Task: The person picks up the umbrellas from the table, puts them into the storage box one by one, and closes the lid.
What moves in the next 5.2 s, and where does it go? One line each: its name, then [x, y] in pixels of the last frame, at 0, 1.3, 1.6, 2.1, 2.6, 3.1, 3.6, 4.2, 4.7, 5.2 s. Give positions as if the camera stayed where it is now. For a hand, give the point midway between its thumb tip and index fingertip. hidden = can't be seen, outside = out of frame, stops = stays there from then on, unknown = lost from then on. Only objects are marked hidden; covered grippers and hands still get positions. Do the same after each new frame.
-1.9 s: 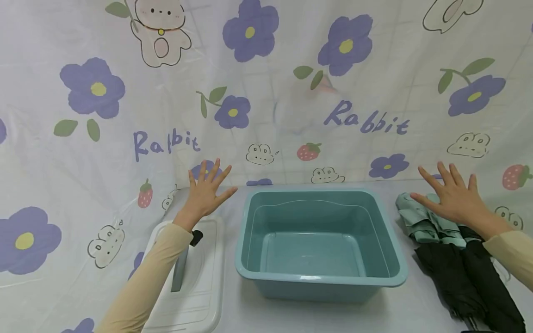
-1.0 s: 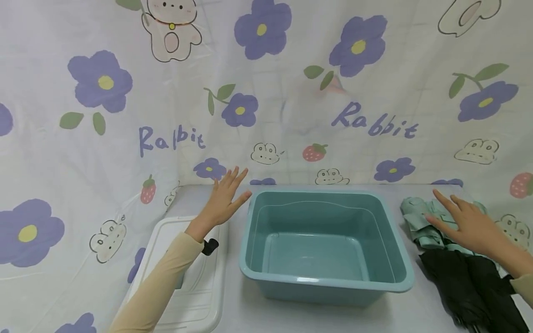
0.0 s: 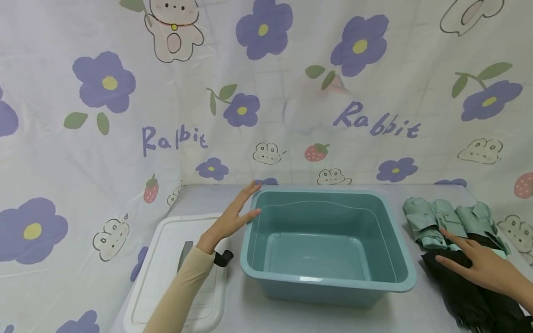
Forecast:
black folded umbrella with exposed handle: [459, 288] [459, 288] [456, 287] [455, 284] [449, 275] [440, 261] [434, 249] [427, 231] [418, 223] [401, 219]
right hand: [427, 234] [422, 256] [421, 257] [419, 254] [417, 245] [413, 230] [410, 217] [406, 201] [396, 192] [381, 189]

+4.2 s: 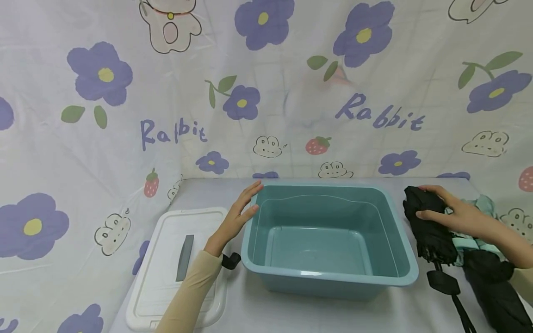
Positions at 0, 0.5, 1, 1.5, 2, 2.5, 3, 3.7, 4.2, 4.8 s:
black folded umbrella with exposed handle: [430, 227] [421, 218] [405, 214] [384, 212] [369, 213] [352, 213] [340, 213] [324, 217] [311, 220] [292, 234]
right hand: [409, 195] [399, 186] [384, 184] [368, 184] [356, 183] [341, 184] [330, 185] [315, 190] [304, 193] [286, 206]

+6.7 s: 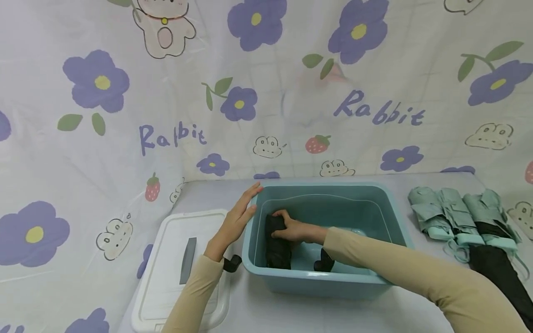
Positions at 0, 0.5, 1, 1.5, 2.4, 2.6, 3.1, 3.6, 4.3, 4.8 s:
right hand: [277, 219] [279, 221] [280, 219] [281, 213] [296, 196] [303, 191] [322, 180] [342, 177] [363, 174] [377, 181]

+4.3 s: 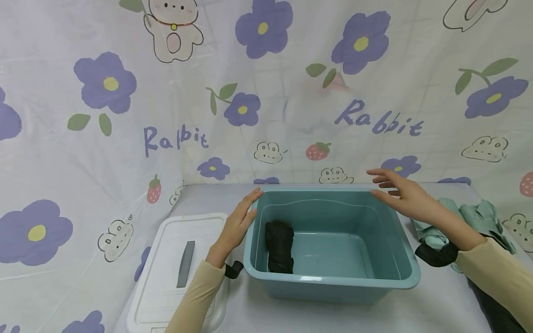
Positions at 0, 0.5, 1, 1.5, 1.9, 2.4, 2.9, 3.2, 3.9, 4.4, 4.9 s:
right hand: [364, 180] [377, 188] [387, 198] [400, 210] [408, 223] [417, 237] [433, 249] [441, 255] unknown

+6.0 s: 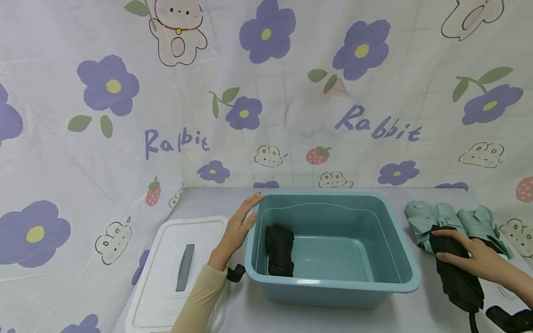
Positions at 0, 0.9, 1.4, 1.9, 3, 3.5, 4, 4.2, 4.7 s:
black folded umbrella in sleeve: [457, 269] [434, 241] [424, 231] [412, 223] [375, 220] [364, 218] [351, 224] [347, 226] [335, 232]
right hand: [422, 236] [409, 209] [402, 201] [393, 193] [358, 193] [347, 193] [335, 200] [330, 201] [320, 208]

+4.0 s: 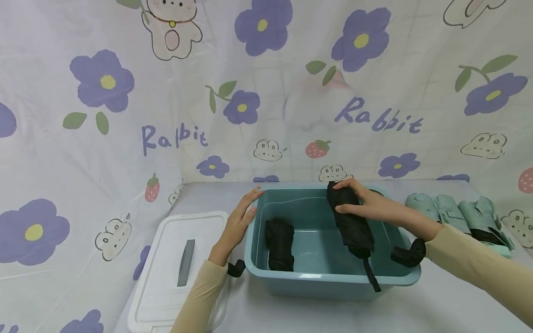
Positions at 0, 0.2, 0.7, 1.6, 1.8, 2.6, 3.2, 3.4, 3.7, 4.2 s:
black folded umbrella in sleeve: [351, 219] [346, 221] [335, 227] [320, 239] [318, 240] [306, 247] stops
right hand: [334, 195] [330, 196] [320, 203] [307, 213] [305, 215] [296, 222] [299, 226] stops

